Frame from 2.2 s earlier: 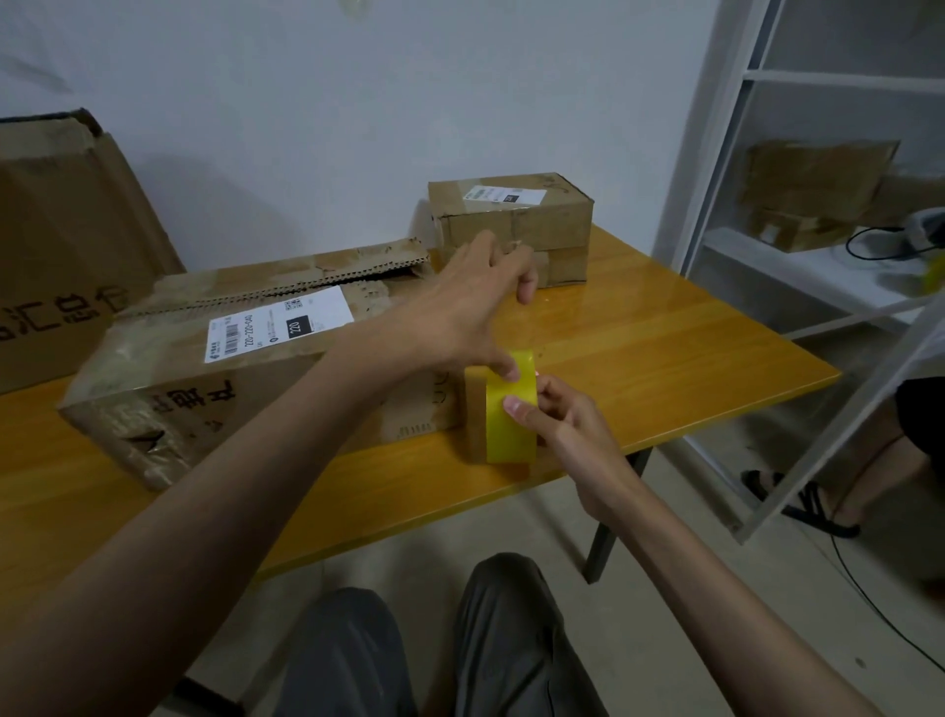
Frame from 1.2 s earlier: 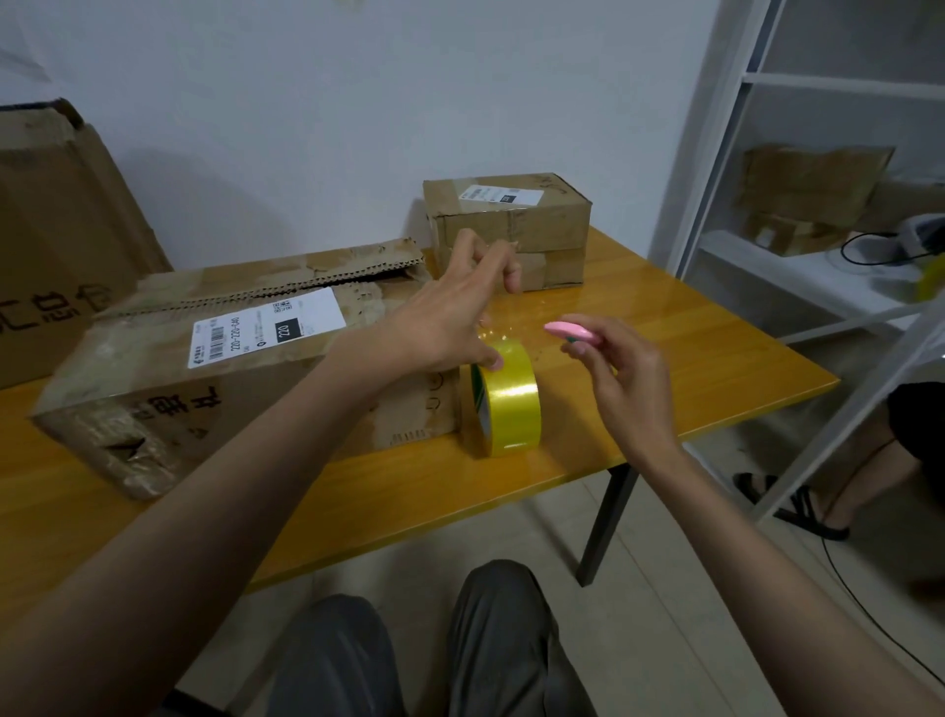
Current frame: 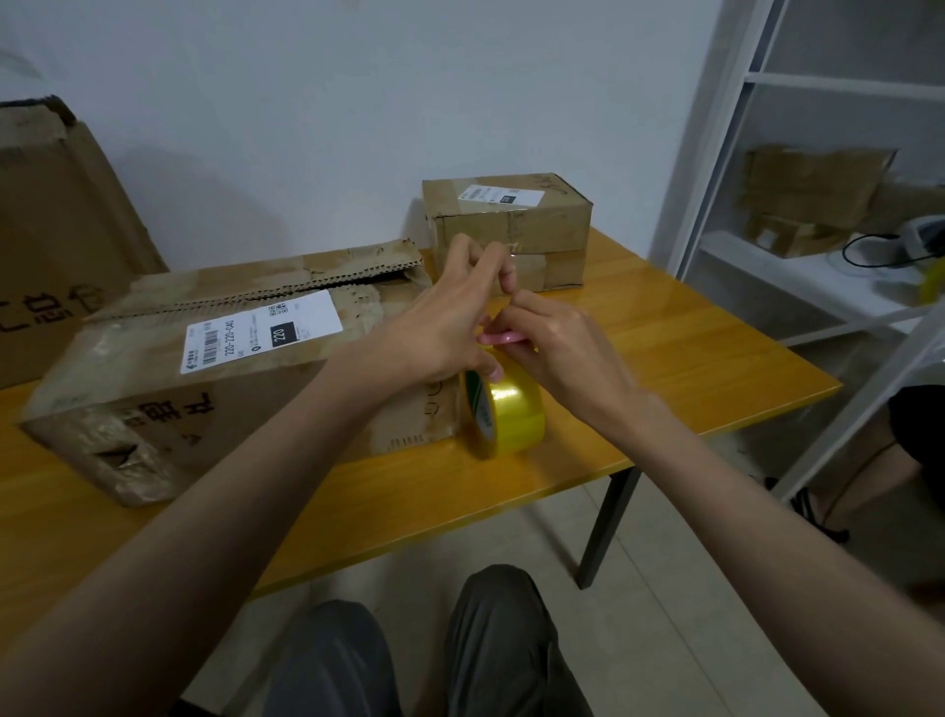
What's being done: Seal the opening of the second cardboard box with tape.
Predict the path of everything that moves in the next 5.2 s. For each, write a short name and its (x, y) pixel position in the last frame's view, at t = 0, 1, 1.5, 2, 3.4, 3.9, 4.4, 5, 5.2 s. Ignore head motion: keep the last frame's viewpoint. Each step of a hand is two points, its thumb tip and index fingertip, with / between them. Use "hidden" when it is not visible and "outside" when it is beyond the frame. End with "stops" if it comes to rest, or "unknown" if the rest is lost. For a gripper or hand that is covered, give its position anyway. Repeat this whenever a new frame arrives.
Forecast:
yellow tape roll: (506, 402) (500, 396) (497, 403) (495, 404) (503, 396) (502, 403) (514, 393) (529, 404) (529, 404)
small pink cutter: (503, 339) (544, 337) (559, 387) (547, 392) (547, 392) hidden hidden hidden hidden
strip of clear tape: hidden hidden hidden hidden hidden hidden (457, 251) (405, 232) (389, 226)
left hand: (506, 374)/(511, 287) (492, 377)/(499, 291) (503, 396)/(506, 326) (505, 399)/(500, 341) (479, 308)/(479, 315) (494, 326)/(485, 318) (455, 251)/(474, 209) (386, 242)/(397, 187) (355, 216)/(357, 155)
right hand: (491, 341)/(497, 335) (534, 339)/(540, 334) (550, 384)/(560, 374) (524, 339)/(521, 344) (494, 384)/(518, 374) (489, 399)/(524, 387) (496, 394)/(533, 360) (438, 244)/(437, 257) (398, 241)/(407, 230)

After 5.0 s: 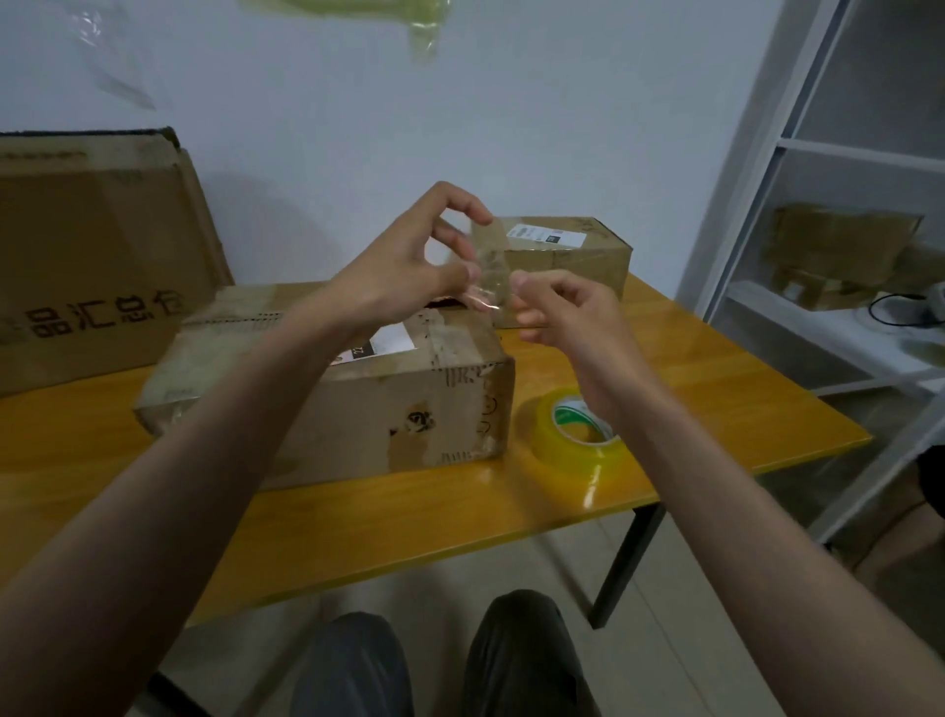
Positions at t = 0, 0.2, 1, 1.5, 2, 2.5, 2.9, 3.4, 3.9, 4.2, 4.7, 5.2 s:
strip of clear tape: (489, 266) (474, 260) (477, 283) (453, 288) (446, 296) (446, 305) (445, 312) (445, 324) (453, 331) hidden hidden hidden
left hand: (473, 274)/(488, 228) (449, 250)/(456, 199) (402, 295)/(407, 314) (453, 270)/(429, 311) (432, 298)/(426, 314) (428, 317)/(413, 330) (432, 316)/(420, 326) (439, 324)/(412, 330) (438, 329)/(452, 342) (459, 338)/(452, 335) (455, 381)/(470, 366) (473, 363)/(482, 335)
right hand: (517, 279)/(511, 289) (479, 273)/(486, 264) (489, 296)/(492, 284) (462, 301)/(467, 292) (462, 298)/(470, 284) (460, 312)/(479, 291) (453, 314)/(476, 291) (445, 321)/(474, 294) (458, 312)/(451, 314) (482, 322)/(459, 314) (481, 323)/(456, 316) (534, 334)/(526, 335)

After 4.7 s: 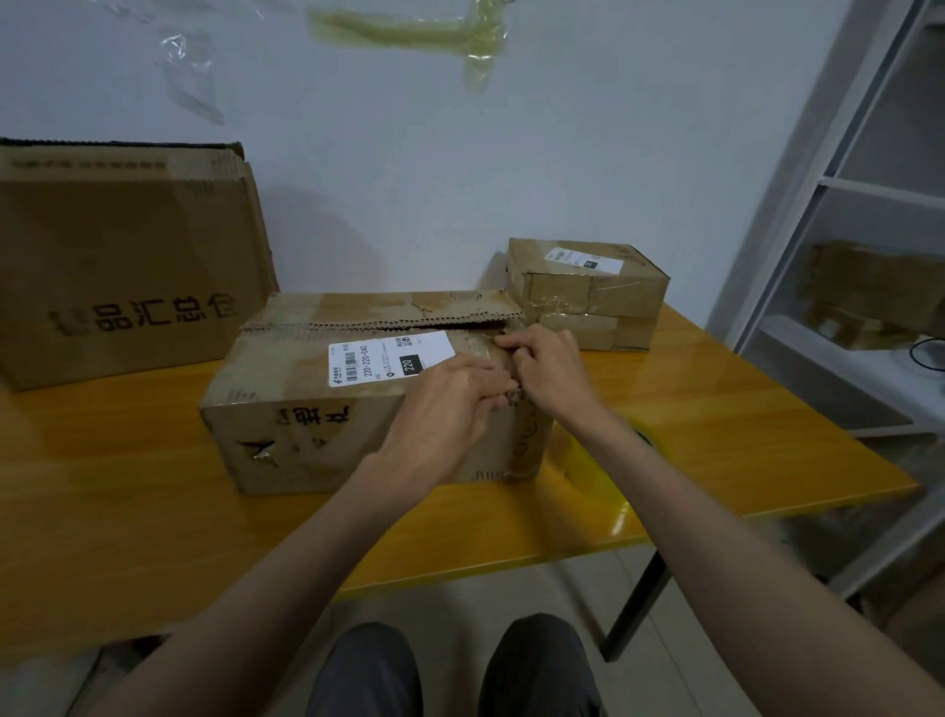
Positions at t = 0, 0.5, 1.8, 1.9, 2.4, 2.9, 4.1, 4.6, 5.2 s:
yellow tape roll: (607, 466) (607, 466) (603, 353) (604, 354) (521, 401) (469, 458) (459, 495) (470, 485) (467, 474)
long cardboard box with white label: (380, 387) (382, 391) (410, 371) stops
left hand: (497, 400)/(513, 386) (517, 383)/(526, 356) (527, 338)/(540, 331) (538, 319)/(543, 308) (497, 371)/(494, 350) (434, 411)/(440, 387) (435, 351)/(422, 328) (476, 451)/(481, 333) (471, 435)/(469, 330)
right hand: (522, 344)/(497, 335) (574, 358)/(565, 358) (587, 374)/(596, 361) (587, 377)/(595, 362) (510, 438)/(518, 421) (449, 490)/(467, 478) (456, 445)/(434, 472) (512, 425)/(493, 443) (618, 425)/(621, 418)

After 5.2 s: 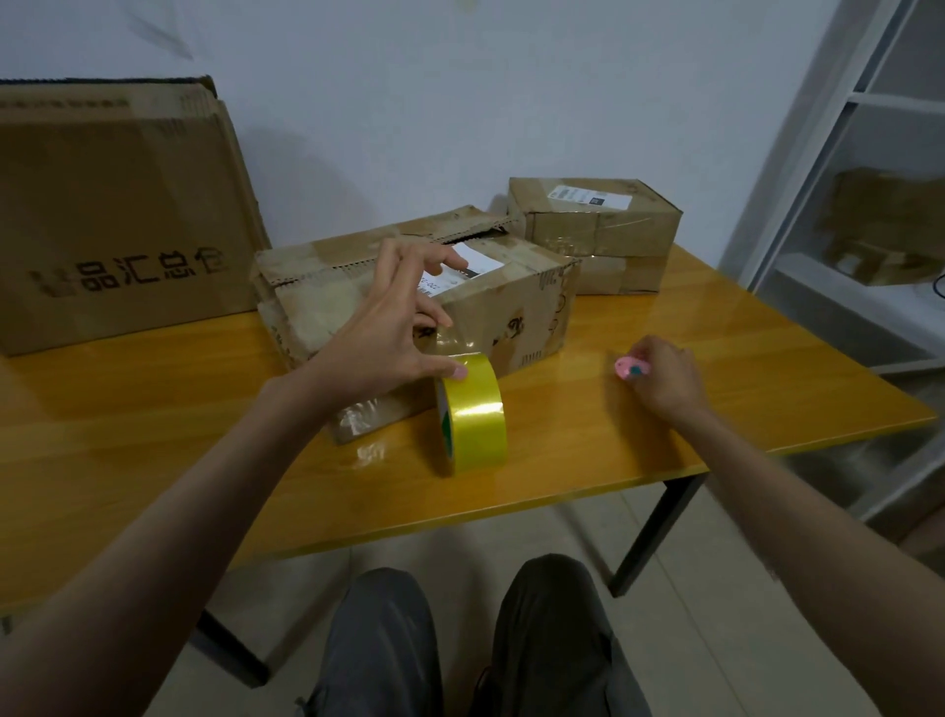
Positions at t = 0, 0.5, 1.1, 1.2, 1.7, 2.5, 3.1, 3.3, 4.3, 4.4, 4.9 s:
small pink cutter: (632, 368) (523, 313) (479, 345) (479, 343) (466, 339) (465, 335) (496, 337) (500, 328) (484, 333) (483, 333) (473, 332)
left hand: (475, 377)/(468, 265) (475, 383)/(462, 271) (480, 389)/(462, 269) (478, 387)/(462, 269) (478, 385)/(463, 271) (484, 389)/(472, 277) stops
right hand: (627, 368)/(630, 361) (525, 317)/(510, 294) (475, 355)/(470, 341) (473, 356)/(468, 344) (457, 347)/(451, 339) (462, 342)/(451, 338) (479, 348)/(478, 339) (492, 345)/(497, 328) (477, 344)/(479, 336) (475, 343)/(477, 335) (466, 340)/(466, 335)

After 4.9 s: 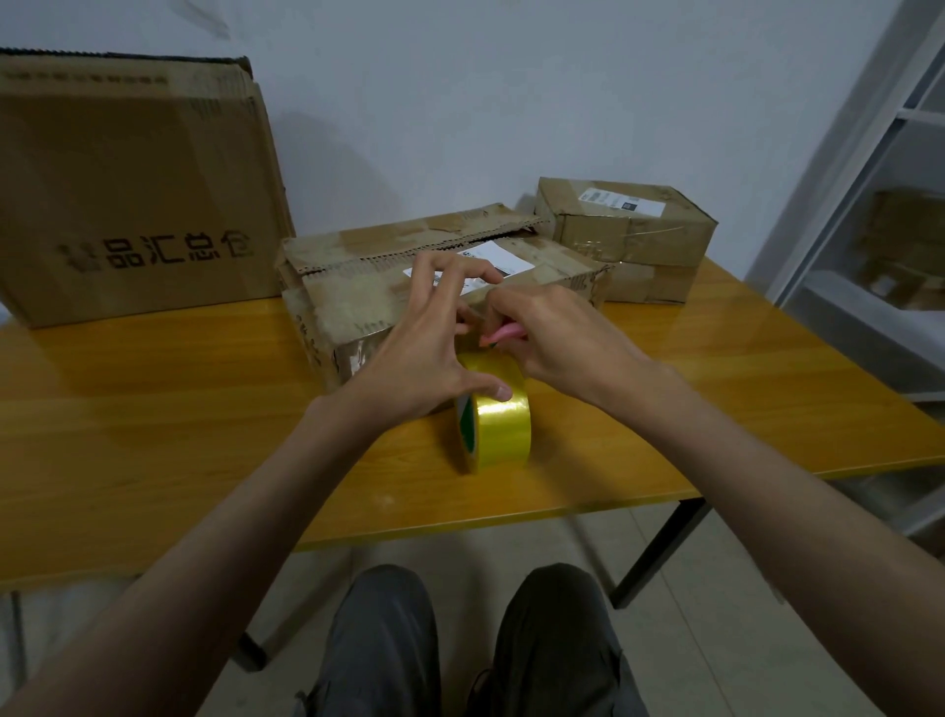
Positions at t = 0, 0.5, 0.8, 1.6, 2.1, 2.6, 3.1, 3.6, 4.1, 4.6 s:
yellow tape roll: (495, 411) (495, 412) (497, 415) (499, 427) (500, 429) (503, 433) (503, 439) (504, 438) (503, 434) (501, 427)
small pink cutter: (503, 334) (567, 346) (585, 411) hidden hidden hidden (604, 409) stops
strip of clear tape: hidden (485, 308) (483, 311) (465, 286) (486, 326) (515, 307) (521, 317) (519, 320) hidden hidden
left hand: (517, 395)/(505, 278) (520, 404)/(505, 284) (525, 408)/(502, 286) (460, 273)/(465, 246) (479, 330)/(482, 298) (525, 370)/(521, 358) (519, 361)/(523, 369) (506, 367)/(528, 348) (465, 279)/(458, 252) (458, 253)/(442, 235)
right hand: (494, 342)/(495, 337) (554, 349)/(555, 337) (580, 409)/(581, 400) (492, 368)/(492, 364) (502, 367)/(488, 359) (503, 412)/(517, 368) (503, 421)/(521, 368) (504, 428)/(516, 375) (512, 419)/(516, 370) (510, 403)/(517, 333)

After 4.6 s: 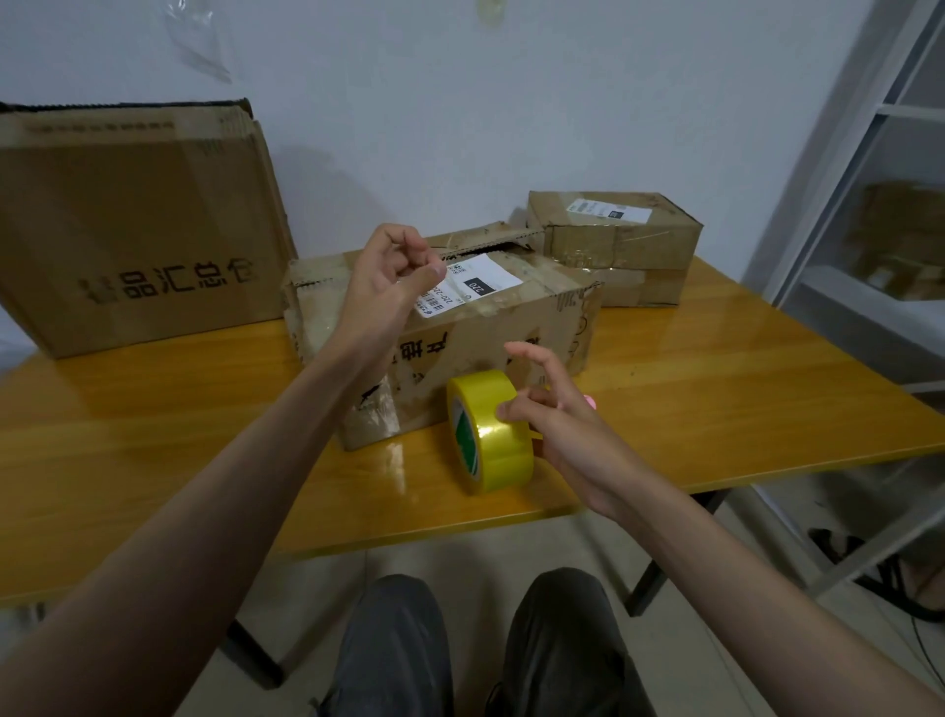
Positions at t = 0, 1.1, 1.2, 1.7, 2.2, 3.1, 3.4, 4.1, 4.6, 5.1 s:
yellow tape roll: (490, 430) (514, 441) (515, 447) (512, 449) (514, 448) (505, 446) stops
strip of clear tape: hidden (500, 268) (509, 272) (519, 276) (530, 277) (503, 278) (493, 279) (492, 280) (489, 280) (490, 290)
left hand: (443, 268)/(426, 252) (538, 441)/(534, 385) (541, 448)/(541, 390) (540, 425)/(536, 409) (537, 427)/(539, 399) (523, 421)/(522, 397) (517, 422)/(518, 410) (515, 424)/(530, 398) (517, 424)/(527, 393) (522, 423)/(521, 417)
right hand: (498, 407)/(502, 341) (516, 436)/(537, 364) (519, 448)/(539, 386) (517, 455)/(542, 400) (518, 452)/(546, 398) (508, 446)/(541, 400) (503, 445)/(534, 397) (503, 448)/(536, 401) stops

